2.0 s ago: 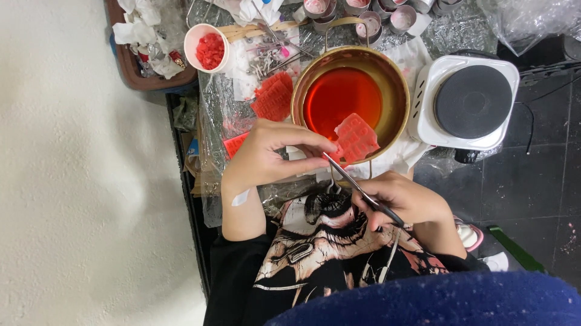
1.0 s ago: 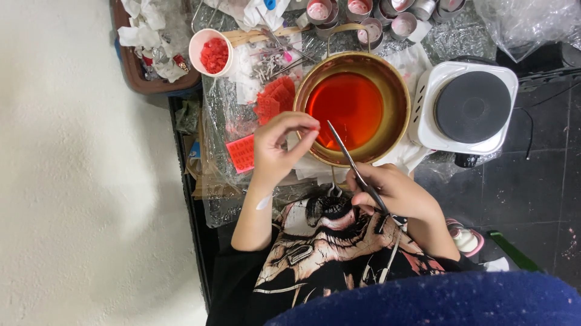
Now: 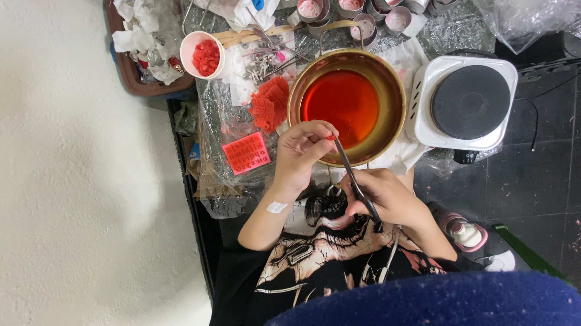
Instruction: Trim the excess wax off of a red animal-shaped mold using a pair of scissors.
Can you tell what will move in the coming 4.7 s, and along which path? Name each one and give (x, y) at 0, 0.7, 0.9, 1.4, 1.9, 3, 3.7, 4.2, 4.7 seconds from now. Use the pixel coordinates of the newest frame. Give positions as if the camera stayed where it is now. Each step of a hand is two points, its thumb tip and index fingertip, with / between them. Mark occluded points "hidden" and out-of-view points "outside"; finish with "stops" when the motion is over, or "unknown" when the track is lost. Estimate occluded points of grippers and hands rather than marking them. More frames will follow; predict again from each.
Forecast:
black-handled scissors: (354, 183) (363, 167) (374, 155) (372, 151) (377, 152) (388, 134) (391, 131) (411, 127) (364, 157)
red molded wax sheet: (266, 108) (266, 108) (266, 108) (271, 105) (277, 112) (344, 157) (335, 140) (321, 139) (320, 133)
small red wax piece: (330, 138) (294, 114) hidden hidden hidden hidden hidden hidden hidden
left hand: (330, 146)/(326, 135) (294, 112)/(291, 107) (218, 68)/(212, 63) (265, 109)/(268, 93) (270, 113)/(263, 109) (342, 162)/(347, 153) (341, 143)/(339, 126) (327, 141)/(329, 132) (323, 136)/(322, 118)
right hand: (349, 215)/(351, 194) (360, 204)/(360, 190) (378, 187)/(366, 183) (374, 178)/(366, 174) (376, 179)/(361, 171) (359, 156)/(358, 152) (358, 147)/(356, 138) (377, 129)/(379, 124) (359, 181)/(360, 176)

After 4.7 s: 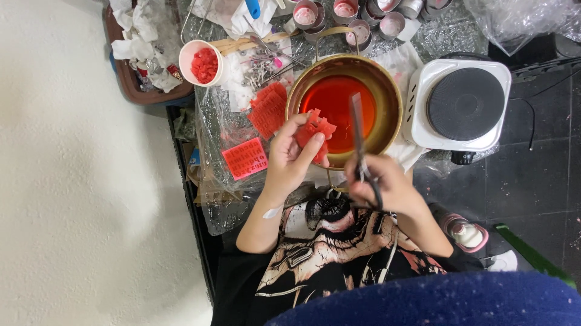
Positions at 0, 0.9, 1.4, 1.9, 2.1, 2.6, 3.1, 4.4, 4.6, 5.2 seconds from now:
black-handled scissors: (360, 158) (347, 176) (346, 180) (347, 184) (348, 186) (356, 197) (361, 201) (364, 188) stops
red molded wax sheet: (315, 134) (309, 132) (306, 137) (305, 142) (302, 144) (297, 154) (302, 158) (320, 130) (321, 131) (329, 140)
left hand: (319, 137)/(318, 120) (317, 135)/(313, 119) (314, 142)/(313, 124) (312, 148)/(311, 127) (311, 149)/(314, 131) (304, 167)/(312, 150) (307, 175)/(315, 166) (330, 135)/(324, 106) (328, 134)/(323, 104) (332, 148)/(335, 121)
right hand: (355, 182)/(357, 177) (333, 198)/(346, 189) (336, 196)/(345, 195) (338, 199)/(345, 197) (343, 206)/(350, 200) (354, 218)/(366, 213) (362, 224)/(378, 214) (366, 217)/(376, 208) (365, 216)/(376, 206) (376, 221)/(382, 209)

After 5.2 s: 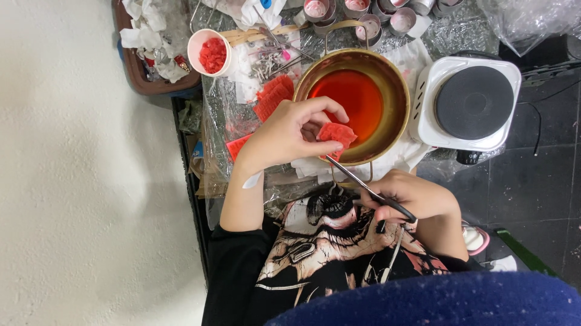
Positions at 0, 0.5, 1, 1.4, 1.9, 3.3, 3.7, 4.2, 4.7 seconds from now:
black-handled scissors: (368, 188) (365, 179) (352, 183) (360, 182) (362, 182) (385, 116) (389, 116) (356, 162) (358, 156)
red molded wax sheet: (336, 138) (345, 125) (335, 136) (338, 143) (338, 139) (354, 130) (349, 133) (326, 93) (335, 100)
left hand: (337, 146)/(342, 119) (334, 160)/(317, 106) (320, 155)/(311, 139) (317, 155)/(317, 142) (316, 150)/(317, 138) (229, 66)/(206, 40) (346, 136)/(355, 119) (321, 112)/(317, 98) (334, 120)/(324, 101)
right hand: (377, 220)/(383, 209) (371, 208)/(376, 202) (370, 214)/(371, 206) (376, 217)/(377, 202) (367, 217)/(379, 202) (359, 133)/(359, 132) (359, 135)/(361, 132) (341, 188)/(351, 172) (343, 185)/(352, 173)

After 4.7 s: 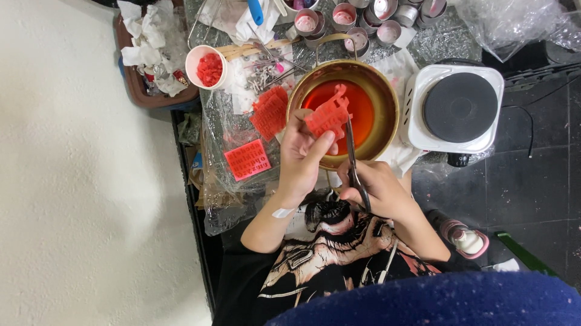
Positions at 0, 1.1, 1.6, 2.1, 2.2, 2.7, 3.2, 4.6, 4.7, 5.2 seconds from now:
black-handled scissors: (352, 167) (350, 170) (355, 176) (364, 190) (364, 191) (362, 190) (368, 195) (358, 186) (355, 186) (349, 186)
red molded wax sheet: (328, 115) (324, 124) (323, 128) (319, 137) (321, 137) (323, 136) (324, 149) (315, 136) (311, 138) (297, 126)
left hand: (327, 134)/(318, 117) (330, 134)/(321, 122) (323, 132)/(321, 119) (322, 146)/(329, 135) (323, 147)/(328, 137) (323, 148)/(329, 135) (325, 158)/(332, 147) (302, 134)/(306, 100) (302, 148)/(310, 137) (297, 147)/(294, 123)
right hand: (340, 194)/(348, 184) (338, 202)/(347, 188) (347, 210)/(358, 193) (365, 224)/(374, 208) (368, 226)/(375, 210) (366, 224)/(373, 208) (381, 227)/(384, 214) (362, 210)/(370, 202) (361, 213)/(369, 204) (346, 217)/(356, 197)

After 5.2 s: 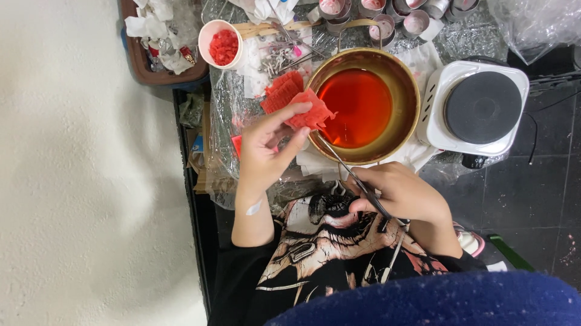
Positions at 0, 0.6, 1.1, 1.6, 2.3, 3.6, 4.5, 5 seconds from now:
black-handled scissors: (356, 178) (356, 177) (357, 176) (355, 177) (388, 130) (401, 123) (388, 123) (364, 168)
red molded wax sheet: (309, 110) (317, 117) (318, 119) (313, 117) (333, 122) (269, 85) (283, 89) (283, 89)
small red wax piece: hidden hidden hidden hidden hidden (365, 134) (353, 146) (342, 134)
left hand: (307, 133)/(306, 106) (314, 137)/(313, 108) (316, 141)/(316, 110) (317, 140)/(314, 111) (330, 142)/(328, 118) (275, 95)/(276, 81) (353, 152)/(356, 137) (342, 141)/(338, 128)
right hand: (351, 210)/(361, 189) (351, 211)/(361, 188) (352, 210)/(354, 183) (349, 209)/(354, 184) (348, 150)/(349, 134) (368, 136)/(364, 131) (359, 149)/(356, 148) (357, 201)/(356, 184)

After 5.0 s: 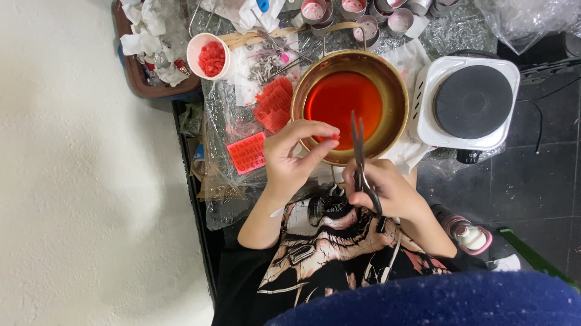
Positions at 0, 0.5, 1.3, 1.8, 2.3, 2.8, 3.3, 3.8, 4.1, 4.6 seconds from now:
black-handled scissors: (360, 168) (352, 174) (354, 176) (357, 176) (359, 178) (357, 177) (354, 176) (350, 173) (351, 173) (400, 153)
small red wax piece: (334, 137) (331, 132) (332, 132) (332, 129) (332, 134) (335, 132) (333, 129) (326, 126) (328, 128) (320, 124)
left hand: (335, 143)/(329, 131) (331, 138)/(324, 125) (329, 137)/(330, 124) (324, 132)/(327, 121) (324, 137)/(330, 126) (331, 136)/(332, 124) (326, 133)/(329, 123) (321, 134)/(321, 121) (323, 135)/(323, 123) (318, 130)/(318, 121)
right hand: (353, 202)/(353, 185) (340, 206)/(352, 189) (344, 208)/(355, 190) (352, 212)/(359, 193) (353, 211)/(363, 195) (350, 209)/(358, 193) (348, 209)/(357, 192) (343, 205)/(354, 189) (341, 203)/(353, 189) (387, 189)/(389, 179)

